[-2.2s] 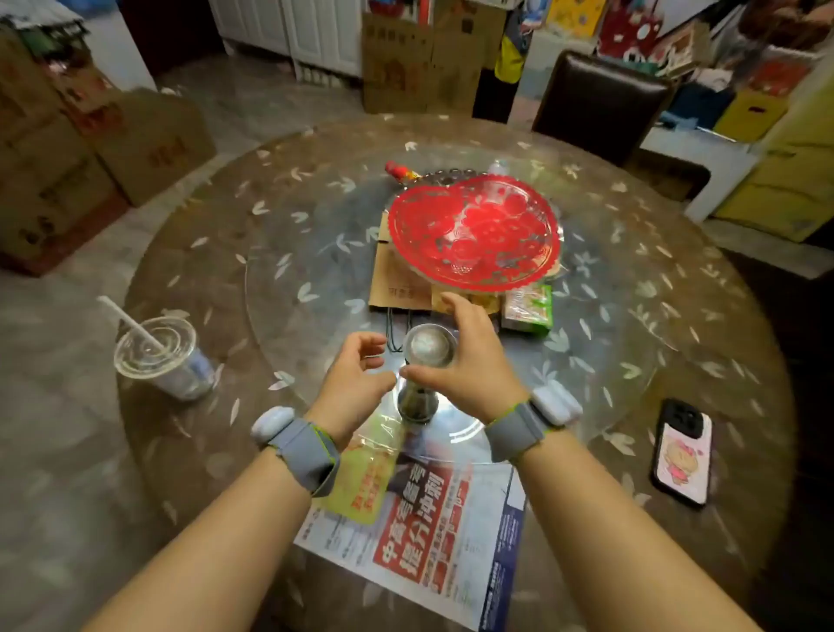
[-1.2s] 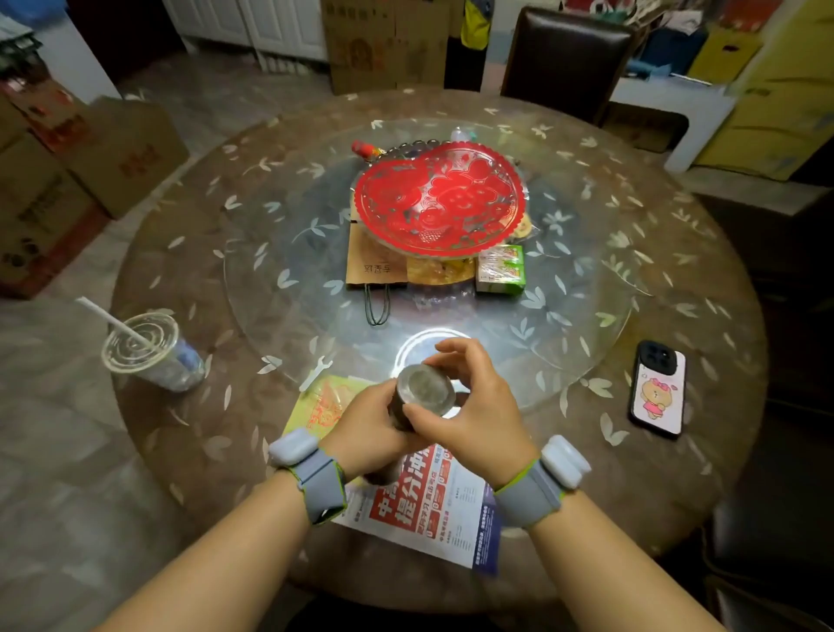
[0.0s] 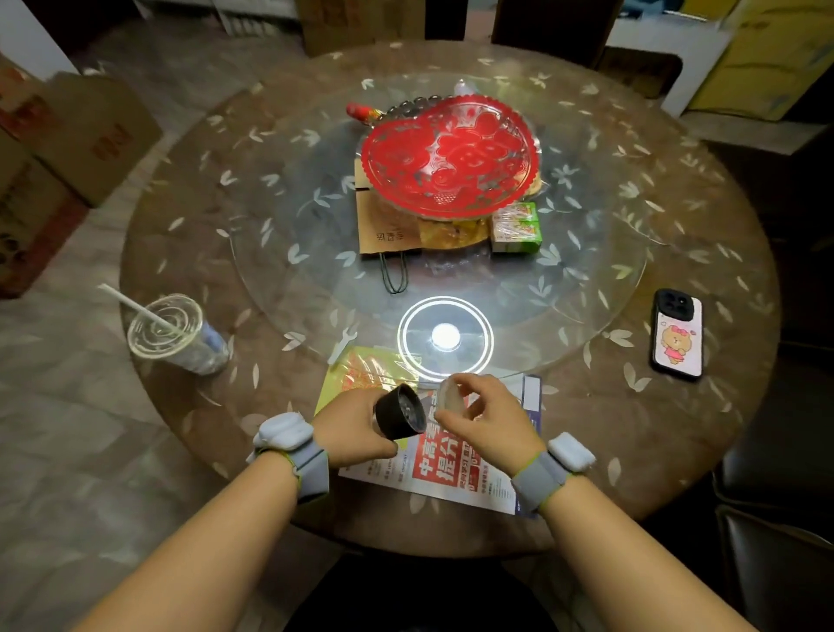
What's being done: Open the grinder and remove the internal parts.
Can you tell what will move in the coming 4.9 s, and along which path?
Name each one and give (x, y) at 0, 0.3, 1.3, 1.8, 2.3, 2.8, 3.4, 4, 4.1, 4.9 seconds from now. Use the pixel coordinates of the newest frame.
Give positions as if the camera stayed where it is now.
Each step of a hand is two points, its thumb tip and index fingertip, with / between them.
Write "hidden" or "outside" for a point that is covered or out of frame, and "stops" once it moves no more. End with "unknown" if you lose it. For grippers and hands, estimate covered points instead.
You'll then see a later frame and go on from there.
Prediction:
glass pepper grinder with black head: (380, 418) (383, 413) (404, 451) (385, 448) (342, 446) (328, 450) (412, 425) (415, 430) (414, 427) (426, 425)
round translucent grinder cap: (448, 401) (465, 425) (468, 442) (469, 455) hidden hidden (468, 463) stops
small flat silver wrench: (341, 345) (341, 345) (341, 345) (341, 345) hidden hidden (463, 424) (461, 433) (461, 433) (477, 436)
left hand: (392, 446)/(388, 425) (393, 435)/(389, 415) (427, 476)/(416, 439) (411, 461)/(396, 444) (367, 449)/(351, 426) (351, 448)/(340, 430) (432, 444)/(419, 418) (434, 443)/(422, 423) (435, 437)/(421, 423) (446, 445)/(431, 426)
right hand: (437, 412)/(445, 380) (452, 442)/(461, 402) (461, 444)/(466, 404) (452, 436)/(459, 403) (349, 372)/(336, 340) (348, 371)/(346, 366) (468, 413)/(475, 422) (464, 425)/(476, 438) (465, 426)/(476, 438) (479, 431)/(496, 441)

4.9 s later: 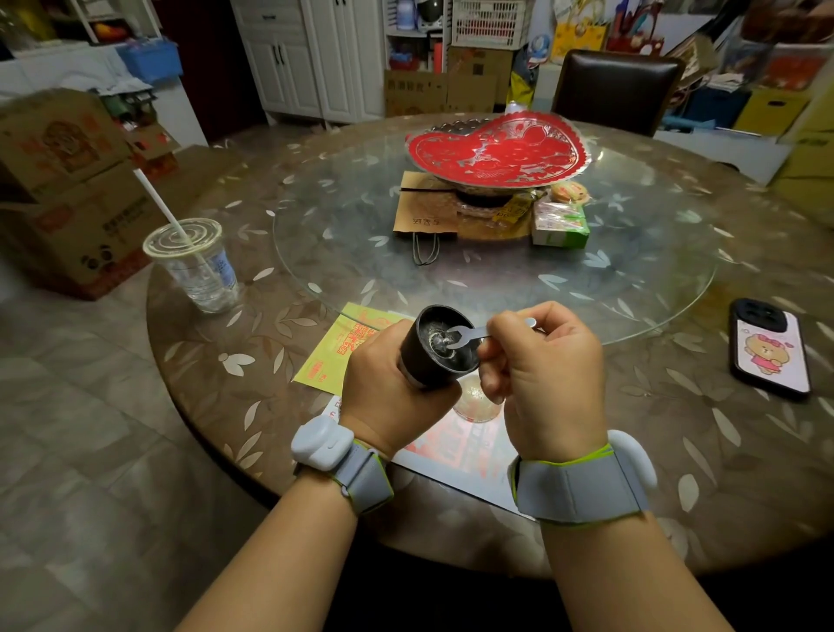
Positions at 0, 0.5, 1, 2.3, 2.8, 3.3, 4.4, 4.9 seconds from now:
glass pepper grinder with black head: (427, 360) (426, 358) (415, 355) (407, 351) (398, 349) (393, 348) (397, 348) (400, 348)
small flat silver wrench: (486, 331) (478, 329) (464, 323) (456, 326) (442, 325) (435, 324) (438, 315) (437, 311)
left hand: (446, 367)/(432, 350) (442, 364)/(428, 348) (434, 360)/(419, 337) (425, 355)/(411, 336) (418, 354)/(406, 332) (412, 354)/(408, 328) (418, 354)/(409, 327) (422, 355)/(406, 334)
right hand: (490, 329)/(511, 331) (481, 326)/(499, 325) (467, 311)/(484, 318) (458, 317)/(475, 322) (447, 318)/(460, 325) (442, 316)/(454, 323) (441, 303)/(456, 303) (439, 297)/(455, 294)

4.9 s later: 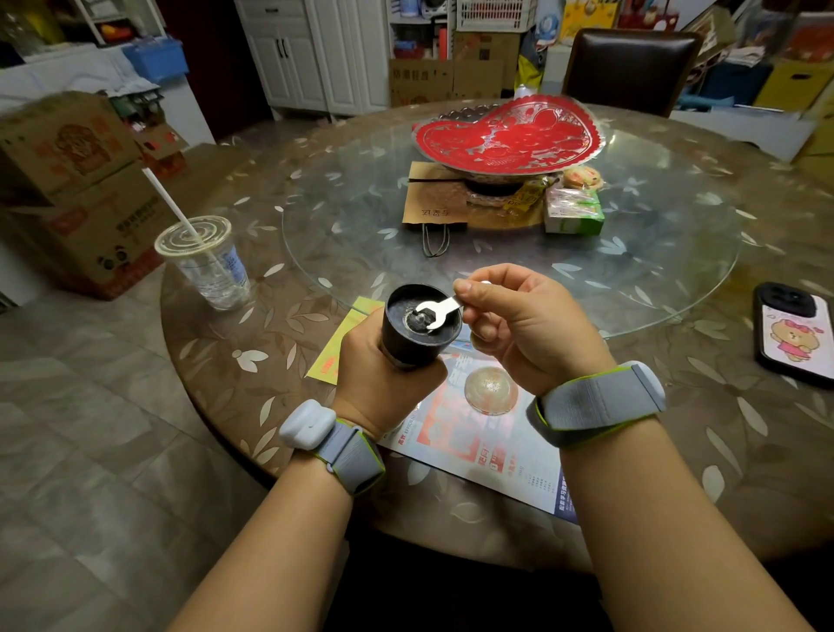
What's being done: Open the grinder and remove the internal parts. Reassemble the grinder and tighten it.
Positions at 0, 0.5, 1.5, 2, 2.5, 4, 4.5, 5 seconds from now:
small flat silver wrench: (451, 304) (453, 300) (436, 290) (403, 284) hidden hidden (600, 331) (613, 320)
left hand: (435, 348)/(419, 327) (443, 354)/(431, 328) (446, 356)/(434, 331) (451, 357)/(434, 347) (455, 359)/(440, 340) (436, 347)/(429, 328) (438, 347)/(426, 336) (436, 344)/(427, 322)
right hand: (452, 289)/(468, 285) (445, 275)/(455, 274) (414, 266)/(427, 249) (395, 280)/(381, 267) (403, 290)/(388, 270) (606, 339)/(584, 333) (601, 345)/(588, 326) (464, 405)/(495, 362)

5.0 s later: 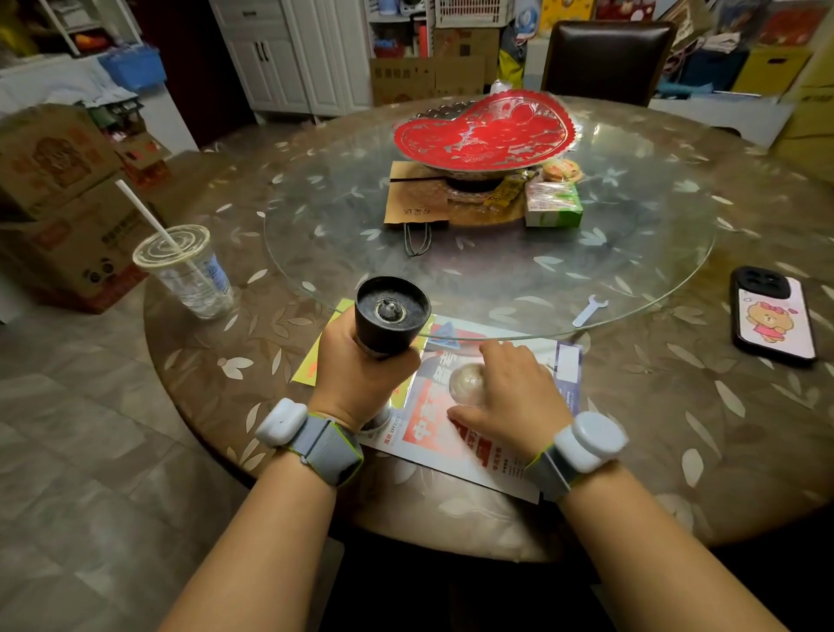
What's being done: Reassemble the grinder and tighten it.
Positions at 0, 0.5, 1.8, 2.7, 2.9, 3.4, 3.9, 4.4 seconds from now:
glass pepper grinder with black head: (384, 344) (387, 345) (389, 344) (458, 335) (512, 329) (526, 352) (496, 350) (497, 348)
round translucent grinder cap: (470, 384) (451, 295) (398, 301) (399, 289) (448, 328) hidden hidden hidden
left hand: (413, 343)/(405, 321) (416, 345)/(404, 323) (430, 340)/(416, 303) (454, 285)/(459, 297) (476, 303)/(517, 339) (504, 400)/(479, 350) (515, 414)/(479, 342) (530, 368)/(517, 334)
right hand: (448, 402)/(477, 358) (444, 317)/(471, 270) (387, 334)/(417, 267) (529, 353)/(510, 358) (581, 308)/(584, 307) (493, 305)/(552, 233) (465, 339)/(500, 282) (529, 360)/(515, 342)

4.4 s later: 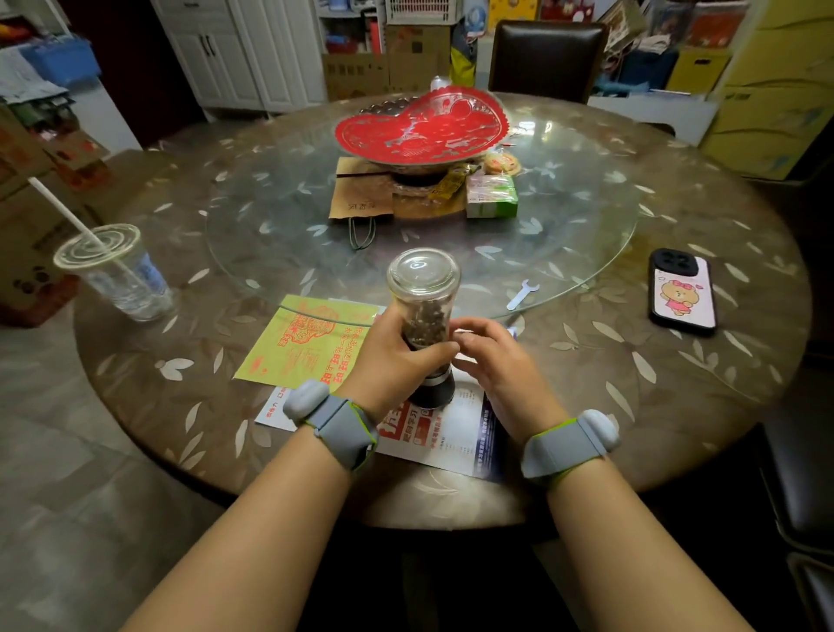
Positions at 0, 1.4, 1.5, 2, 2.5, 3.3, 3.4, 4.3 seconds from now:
glass pepper grinder with black head: (427, 331) (357, 299) (356, 302) (388, 311) (452, 281) (451, 283) (445, 290) (459, 295)
left hand: (457, 348)/(447, 318) (383, 273)/(372, 278) (380, 277)/(373, 278) (426, 304)/(410, 289) (466, 374)/(447, 315) (455, 354)/(426, 297) (453, 379)/(445, 333) (453, 359)/(417, 284)
right hand: (457, 341)/(447, 326) (375, 377)/(391, 352) (383, 382)/(382, 364) (391, 309)/(412, 262) (415, 260)/(443, 247) (418, 255)/(448, 251) (408, 268)/(431, 254) (425, 261)/(461, 260)

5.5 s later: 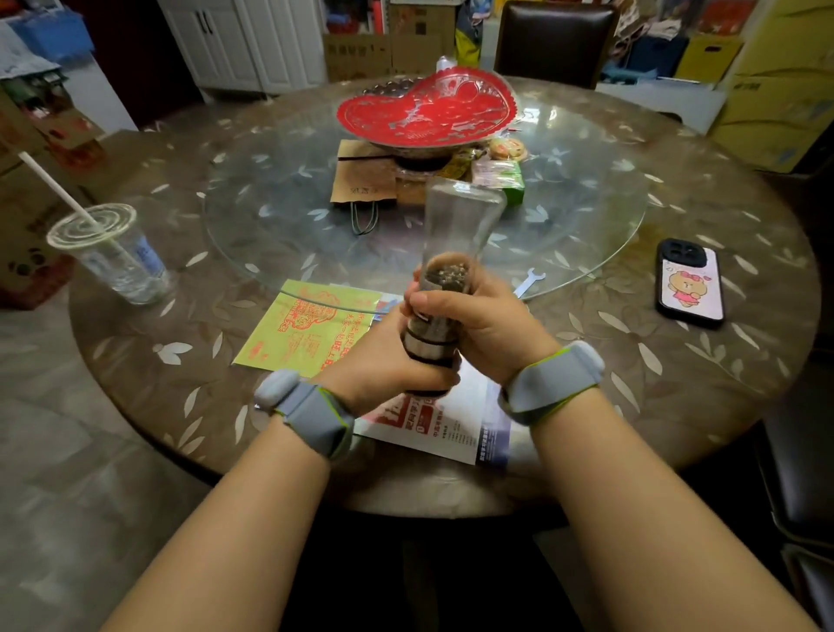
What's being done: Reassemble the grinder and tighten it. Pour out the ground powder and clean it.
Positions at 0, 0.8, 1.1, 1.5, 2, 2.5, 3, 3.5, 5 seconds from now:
glass pepper grinder with black head: (446, 289) (444, 284) (443, 276) (454, 289) (420, 293) (410, 320) (383, 330) (381, 324) (350, 345)
round translucent grinder cap: hidden hidden hidden hidden (453, 346) (451, 322) (410, 316) (405, 300) (445, 357)
left hand: (455, 380)/(454, 333) (451, 365)/(435, 318) (453, 371)/(449, 342) (444, 341)/(388, 276) (386, 287)/(389, 287) (458, 368)/(447, 279) (419, 354)/(413, 299) (412, 334)/(403, 307) (421, 376)/(399, 306)
right hand: (413, 304)/(421, 275) (410, 279)/(427, 266) (416, 276)/(417, 259) (413, 268)/(434, 283) (427, 274)/(423, 279) (397, 329)/(385, 323) (398, 315)/(413, 295) (384, 317)/(402, 300) (433, 381)/(446, 332)

